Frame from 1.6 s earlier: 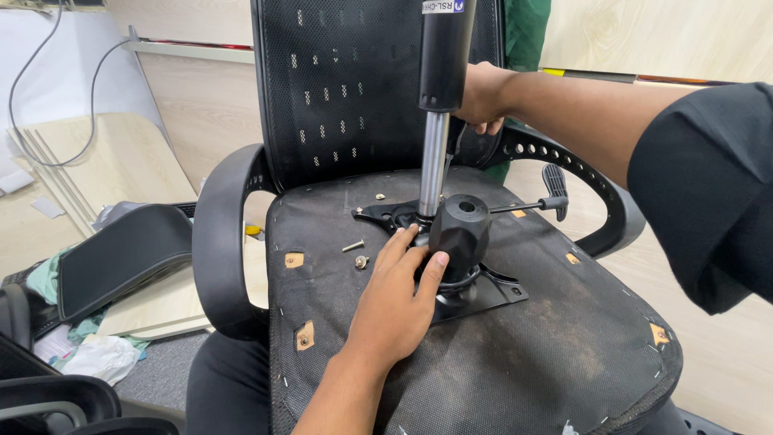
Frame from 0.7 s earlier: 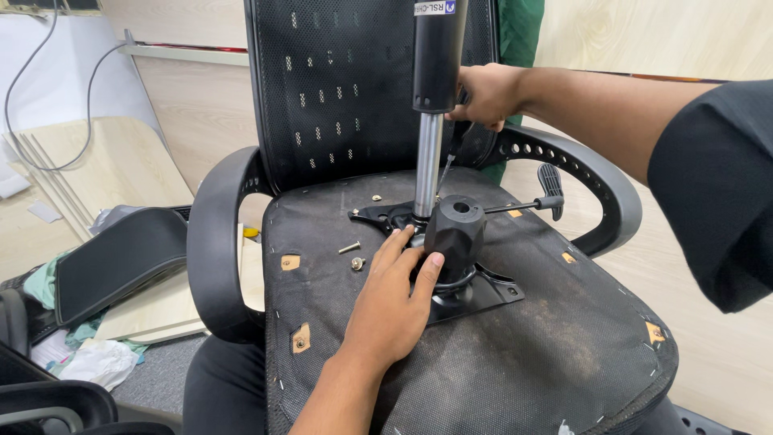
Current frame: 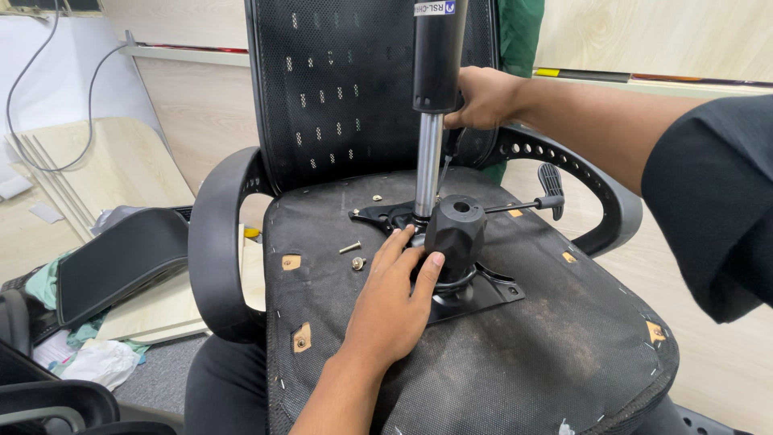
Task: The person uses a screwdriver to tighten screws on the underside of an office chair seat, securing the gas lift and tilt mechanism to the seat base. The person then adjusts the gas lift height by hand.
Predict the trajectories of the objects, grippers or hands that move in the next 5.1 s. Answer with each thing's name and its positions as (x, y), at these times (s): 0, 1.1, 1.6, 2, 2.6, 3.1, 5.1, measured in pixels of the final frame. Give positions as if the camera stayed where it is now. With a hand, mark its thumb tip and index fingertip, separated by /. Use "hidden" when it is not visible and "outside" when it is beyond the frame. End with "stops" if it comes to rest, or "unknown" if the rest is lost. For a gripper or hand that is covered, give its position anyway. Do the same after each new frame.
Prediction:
black-handled screwdriver: (453, 140) (497, 120) (453, 173) (444, 184) stops
right hand: (443, 124)/(439, 104) (467, 81)/(470, 92) (445, 193)/(457, 193) (433, 196)/(441, 182) stops

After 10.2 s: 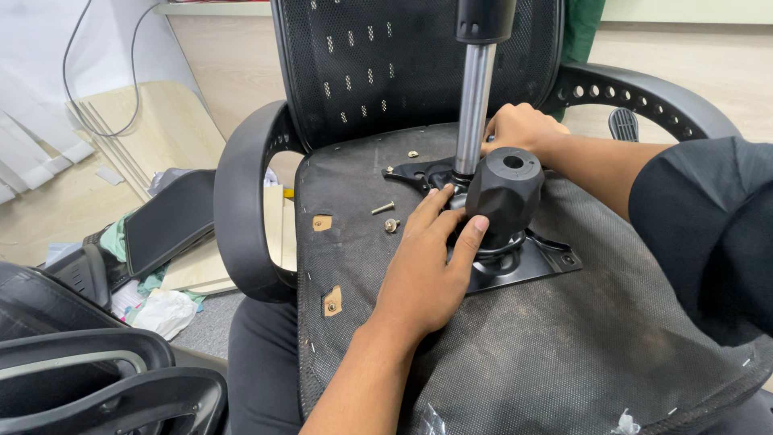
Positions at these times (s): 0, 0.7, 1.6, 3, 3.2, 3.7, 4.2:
black-handled screwdriver: (490, 138) (490, 137) hidden (641, 142) (647, 140) (628, 141) (630, 142)
left hand: (481, 224)/(470, 207) (480, 223)/(471, 208) (473, 213)/(469, 204) (487, 153)/(490, 139) (485, 156)/(490, 148) (481, 155)/(473, 146) (487, 152)/(475, 153)
right hand: (472, 151)/(491, 141) (473, 155)/(494, 140) (475, 146)/(493, 137) (500, 127)/(518, 160) (502, 137)/(517, 156) (496, 143)/(512, 156) (497, 144)/(512, 156)

